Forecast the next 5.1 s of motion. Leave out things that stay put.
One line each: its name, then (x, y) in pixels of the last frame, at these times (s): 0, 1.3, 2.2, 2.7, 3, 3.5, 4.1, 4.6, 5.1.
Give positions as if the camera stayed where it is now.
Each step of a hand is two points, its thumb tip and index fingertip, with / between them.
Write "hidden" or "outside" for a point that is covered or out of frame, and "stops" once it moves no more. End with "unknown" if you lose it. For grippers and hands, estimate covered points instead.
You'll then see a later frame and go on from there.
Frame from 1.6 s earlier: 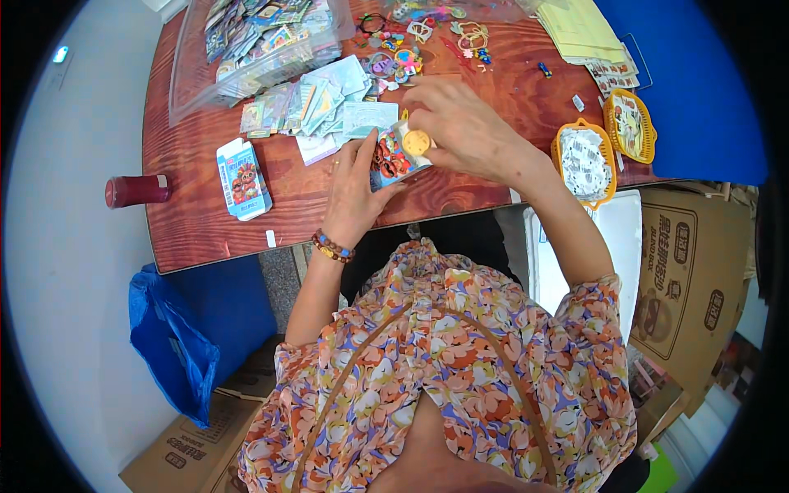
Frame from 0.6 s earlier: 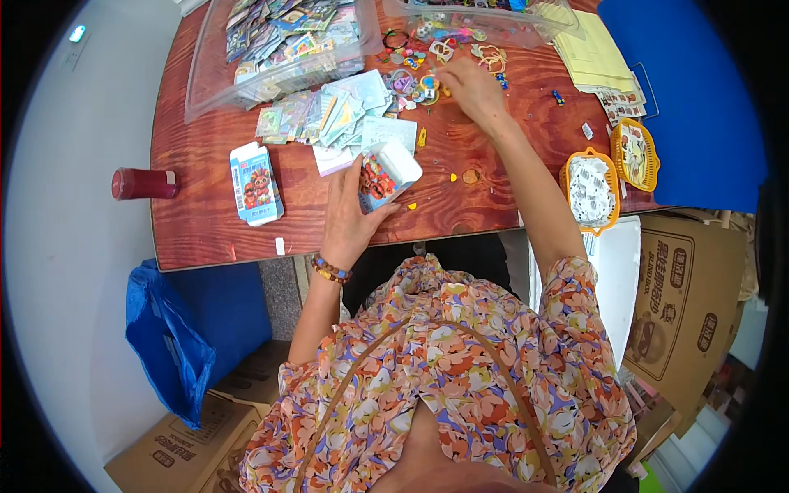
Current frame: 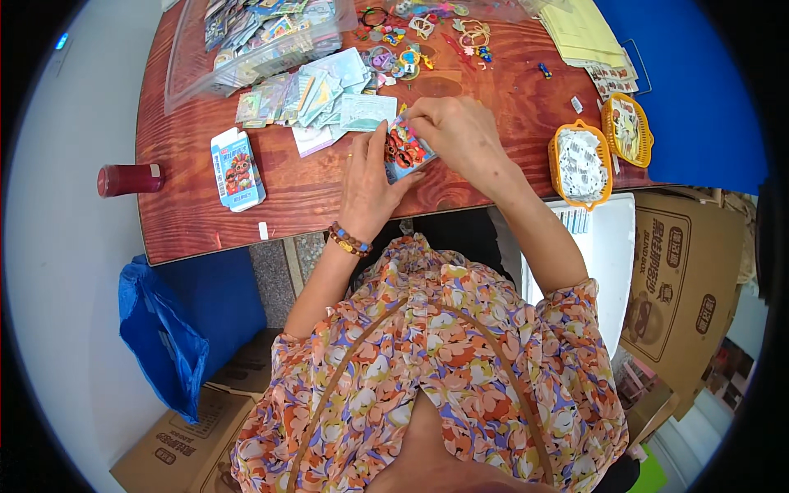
blue cartoon-printed box: (406, 149) (467, 161) (486, 157) (462, 163) (448, 157) (448, 155) (438, 146) (433, 137) (430, 171)
left hand: (413, 176)/(384, 122) (463, 190)/(451, 134) (474, 187)/(464, 130) (463, 191)/(447, 137) (455, 187)/(434, 131) (455, 187)/(430, 131) (448, 174)/(417, 124) (443, 164)/(406, 117) (415, 172)/(411, 134)
right hand: (414, 119)/(417, 118) (588, 153)/(588, 153) (513, 162)/(497, 151) (611, 113)/(619, 118) (615, 112)/(620, 121) (628, 116)/(630, 118) (456, 131)/(456, 125) (445, 155)/(451, 126) (452, 158)/(449, 143)

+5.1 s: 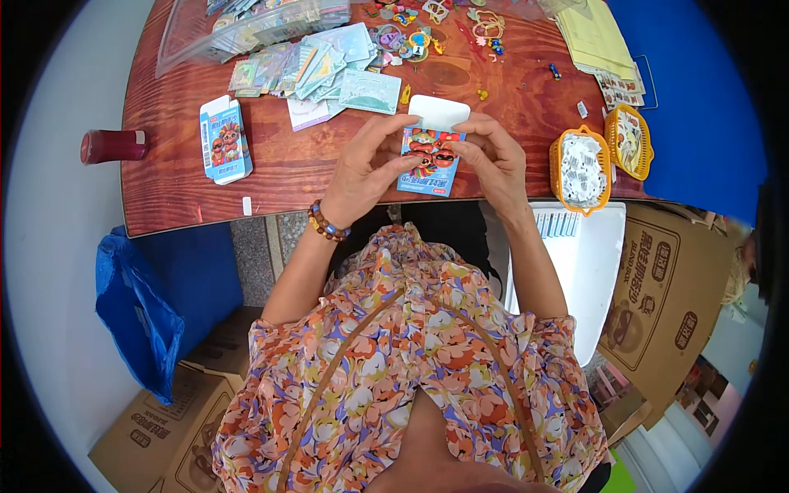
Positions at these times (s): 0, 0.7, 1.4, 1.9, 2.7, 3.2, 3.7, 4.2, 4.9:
blue cartoon-printed box: (430, 158) (423, 186) (425, 193) (426, 196) (429, 198) (432, 202) (433, 206) (434, 209) (423, 201)
left hand: (415, 158)/(415, 118) (412, 183)/(414, 150) (415, 188)/(408, 149) (417, 191)/(415, 153) (420, 189)/(422, 155) (419, 193)/(428, 156) (421, 195)/(426, 157) (423, 195)/(436, 164) (417, 180)/(431, 157)
right hand: (455, 148)/(454, 131) (442, 159)/(430, 152) (444, 171)/(436, 158) (442, 173)/(438, 164) (458, 182)/(449, 163) (464, 180)/(451, 169) (457, 197)/(454, 175) (469, 196)/(455, 181) (451, 201)/(439, 184)

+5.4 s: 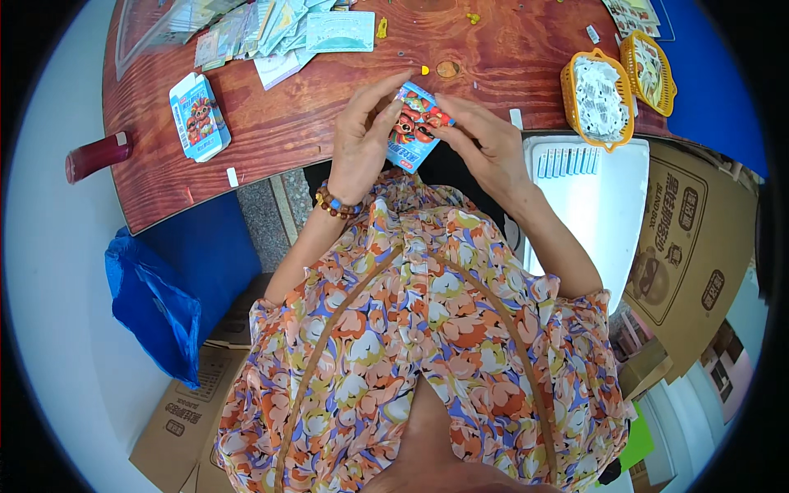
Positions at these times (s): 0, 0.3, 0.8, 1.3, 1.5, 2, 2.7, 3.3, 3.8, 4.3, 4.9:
blue cartoon-printed box: (415, 126) (443, 145) (583, 192) (585, 166) hidden hidden hidden hidden hidden hidden hidden
left hand: (402, 108)/(409, 78) (430, 123)/(435, 95) (469, 175)/(486, 137) (516, 216)/(541, 163) (592, 373)/(623, 350) (554, 397)/(572, 379) (505, 365)/(535, 336) (489, 236)/(484, 228) (496, 245)/(493, 233) (535, 238)/(539, 226) (548, 289)/(574, 271)
right hand: (444, 132)/(437, 100) (462, 134)/(454, 109) (597, 184)/(596, 183) (591, 147)/(592, 149) (591, 147)/(597, 145) (627, 169)/(621, 164) (585, 476)/(585, 456) (555, 470)/(537, 459) (597, 233)/(594, 213) (351, 168)/(350, 168) (358, 157)/(355, 160)

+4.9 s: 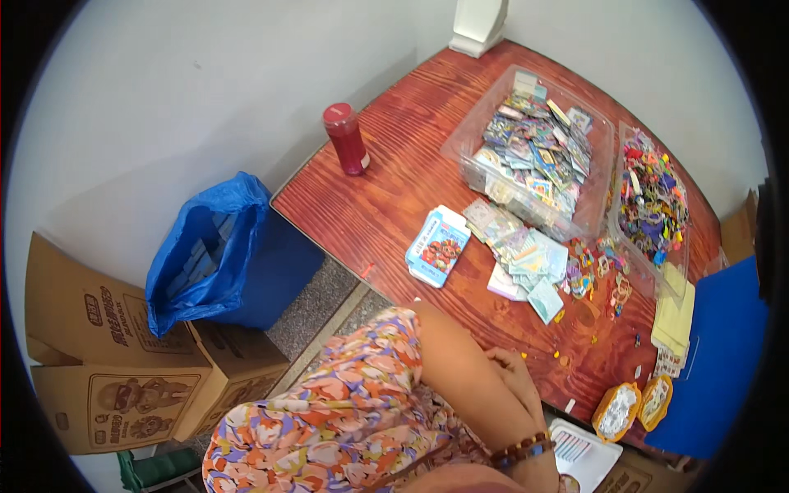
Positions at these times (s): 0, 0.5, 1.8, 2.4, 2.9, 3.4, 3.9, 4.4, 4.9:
blue cartoon-printed box: (439, 246) (439, 246) (517, 319) (539, 320) (543, 349) (542, 361) (549, 367) stops
left hand: outside/(552, 491) (371, 479)/outside (502, 346)/(514, 282) (538, 339)/(538, 299) (537, 349)/(546, 319) (537, 357)/(554, 329) (539, 363)/(554, 336) (538, 369)/(550, 332) (538, 371)/(560, 338)
right hand: (483, 362)/(477, 361) (483, 353)/(478, 354) (531, 315)/(531, 303) (553, 337)/(569, 323) (560, 346)/(566, 333) (561, 356)/(565, 343) (581, 346)/(576, 341) (569, 355)/(564, 347) (564, 368)/(568, 348)

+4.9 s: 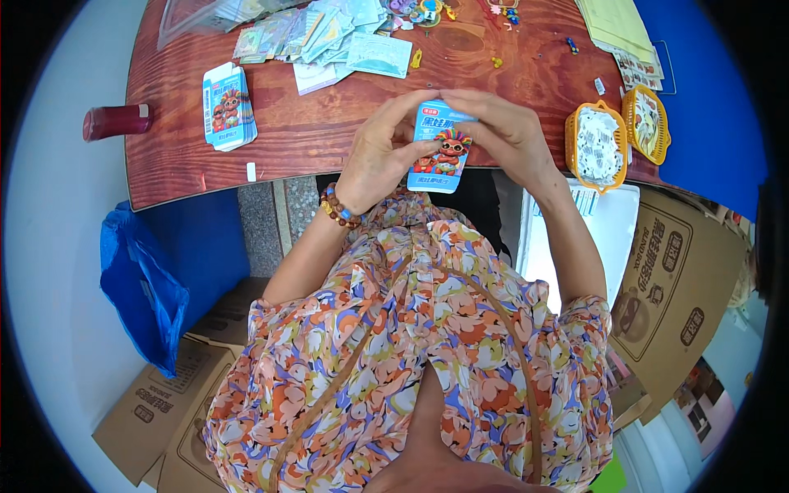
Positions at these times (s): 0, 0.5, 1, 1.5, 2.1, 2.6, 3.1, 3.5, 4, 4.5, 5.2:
blue cartoon-printed box: (440, 147) (441, 144) (394, 130) (345, 102) (391, 90) (407, 93) (386, 85) (375, 87) (392, 80) (401, 85) (411, 83)
pale green card packet: (380, 55) (380, 55) (380, 55) (381, 58) (432, 67) (421, 82) hidden hidden hidden hidden hidden
yellow ring toy with blue center: (430, 5) (430, 5) (430, 5) (430, 5) (430, 5) (430, 5) (430, 5) (436, 14) (448, 32) (454, 32) hidden
left hand: (434, 148)/(432, 93) (432, 142)/(432, 99) (423, 150)/(364, 78) (370, 125)/(318, 82) (395, 116)/(360, 56) (402, 120)/(383, 64) (390, 115)/(359, 66) (381, 115)/(346, 68) (394, 111)/(365, 60) (398, 114)/(374, 63) (413, 116)/(388, 62)
right hand: (463, 127)/(450, 99) (462, 123)/(453, 108) (417, 109)/(403, 106) (396, 64)/(412, 38) (486, 51)/(480, 46) (423, 67)/(417, 62) (457, 22)/(450, 15) (437, 19)/(436, 3) (447, 47)/(446, 21) (460, 36)/(447, 18) (446, 80)/(427, 51)

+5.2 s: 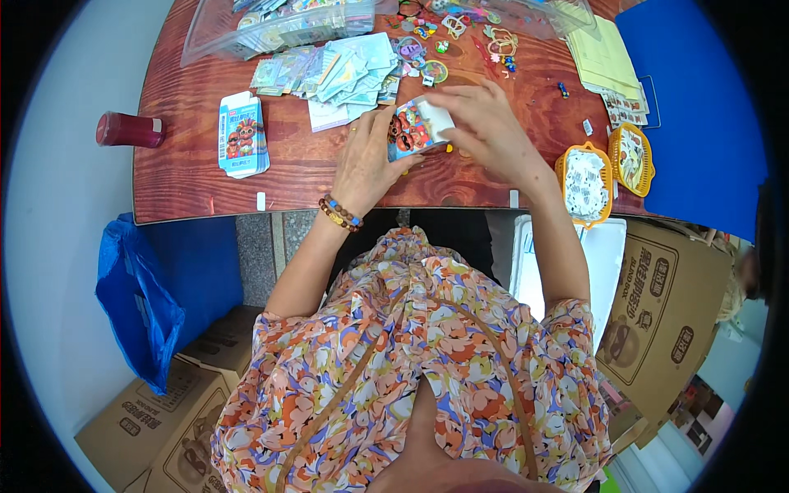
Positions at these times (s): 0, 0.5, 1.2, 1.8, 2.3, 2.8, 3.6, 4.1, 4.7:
blue cartoon-printed box: (414, 128) (401, 130) (426, 141) (449, 155) (464, 162) (472, 161) (532, 177) (526, 166) (499, 160)
small white sachet: hidden hidden hidden hidden hidden (584, 173) (562, 184) hidden hidden
left hand: (414, 159)/(394, 107) (402, 158)/(383, 105) (431, 172)/(409, 117) (452, 184)/(439, 130) (461, 191)/(455, 135) (469, 191)/(466, 134) (518, 201)/(523, 150) (513, 191)/(516, 140) (496, 185)/(490, 133)
right hand: (447, 127)/(431, 99) (466, 104)/(472, 99) (481, 128)/(476, 113) (581, 183)/(588, 178) (577, 171)/(580, 170) (591, 175)/(592, 179) (572, 171)/(573, 174) (586, 162)/(579, 149) (626, 153)/(628, 160)

